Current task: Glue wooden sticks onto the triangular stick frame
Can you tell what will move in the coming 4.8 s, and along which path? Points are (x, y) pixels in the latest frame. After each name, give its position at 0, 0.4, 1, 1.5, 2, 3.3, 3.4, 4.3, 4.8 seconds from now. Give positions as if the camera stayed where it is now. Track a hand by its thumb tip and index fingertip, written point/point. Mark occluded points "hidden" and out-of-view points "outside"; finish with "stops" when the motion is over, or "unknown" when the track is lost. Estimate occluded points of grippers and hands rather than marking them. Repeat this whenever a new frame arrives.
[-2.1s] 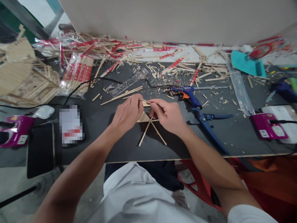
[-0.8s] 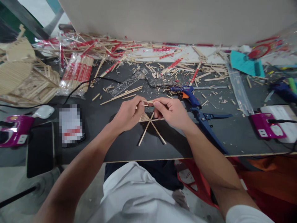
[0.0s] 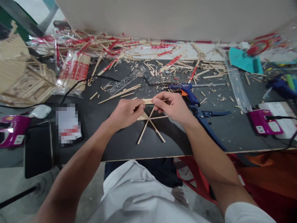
short wooden stick: (148, 102) (148, 103) (149, 105) (151, 110) hidden (150, 100) (149, 100) (147, 104) (149, 104)
left hand: (140, 106)/(142, 112) (146, 109)/(147, 113) (143, 109)/(144, 115) (146, 114)/(144, 122) (152, 113)/(154, 118) (155, 106)/(154, 104) (148, 100)/(147, 99) (141, 106)/(143, 109) (139, 106)/(144, 109)
right hand: (151, 101)/(152, 104) (153, 101)/(153, 104) (153, 103)/(152, 105) (156, 107)/(154, 109) (163, 98)/(161, 97) (156, 100)/(155, 98) (155, 100)/(154, 98) (155, 102)/(153, 104) (156, 101)/(154, 102)

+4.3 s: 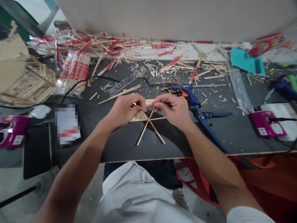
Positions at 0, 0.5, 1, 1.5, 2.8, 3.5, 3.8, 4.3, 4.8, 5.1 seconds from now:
short wooden stick: (147, 105) (149, 105) (150, 104) (151, 104) (151, 104) (152, 107) stops
left hand: (140, 107)/(142, 110) (139, 107)/(144, 110) (140, 104)/(145, 108) (147, 106)/(146, 107) (143, 105)/(147, 109) (142, 108)/(147, 112) (138, 110)/(145, 114) (138, 110)/(146, 113) (139, 109)/(145, 112) (141, 107)/(144, 111)

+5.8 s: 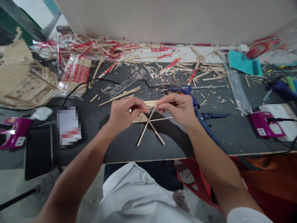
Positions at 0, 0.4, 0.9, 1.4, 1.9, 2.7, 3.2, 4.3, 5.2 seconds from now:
left hand: (142, 107)/(144, 111) (141, 108)/(146, 112) (138, 108)/(144, 113) (184, 167)/(183, 167) (200, 179)/(198, 177) (141, 102)/(144, 106) (137, 104)/(142, 108) (140, 101)/(140, 105) (140, 100)/(140, 105)
right hand: (158, 106)/(157, 105) (157, 108)/(156, 107) (157, 107)/(157, 107) (161, 99)/(162, 97) (158, 102)/(158, 99) (155, 103)/(154, 102) (153, 105)/(152, 104) (153, 105)/(151, 103) (147, 110)/(146, 108)

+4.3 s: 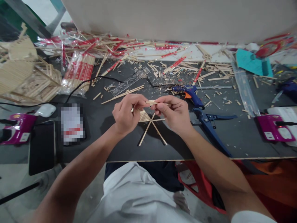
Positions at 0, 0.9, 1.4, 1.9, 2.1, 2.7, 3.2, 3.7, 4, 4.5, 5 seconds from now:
short wooden stick: (150, 102) (149, 103) (150, 102) (151, 100) (150, 99) (148, 100) (148, 101) (154, 96) (154, 96) (148, 101) (147, 102)
left hand: (143, 100)/(144, 104) (144, 99)/(144, 104) (145, 99)/(142, 101) (145, 99)/(147, 97) (143, 99)/(146, 100) (139, 99)/(142, 102) (140, 100)/(142, 104) (143, 104)/(141, 108) (122, 94)/(120, 100) (145, 99)/(144, 100) (142, 100)/(144, 103)
right hand: (156, 105)/(155, 103) (151, 109)/(149, 108) (153, 105)/(151, 105) (152, 105)/(151, 104) (152, 104)/(152, 103) (152, 104)/(150, 104) (152, 104)/(150, 105) (157, 100)/(154, 101) (159, 99)/(154, 102) (153, 104)/(150, 105) (154, 106)/(149, 106)

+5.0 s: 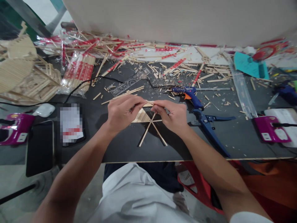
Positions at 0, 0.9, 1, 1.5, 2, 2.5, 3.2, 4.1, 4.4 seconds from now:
left hand: (143, 101)/(144, 104) (145, 102)/(146, 98) (145, 104)/(148, 100) (137, 96)/(139, 96) (148, 106)/(149, 104) (144, 102)/(145, 103) (144, 107)/(145, 108) (144, 113)/(140, 101) (144, 114)/(140, 103)
right hand: (155, 106)/(150, 106) (156, 105)/(150, 106) (156, 106)/(150, 106) (154, 104)/(152, 106) (154, 105)/(156, 103) (160, 100)/(157, 99) (157, 106)/(157, 107) (155, 106)/(153, 107) (156, 106)/(154, 107)

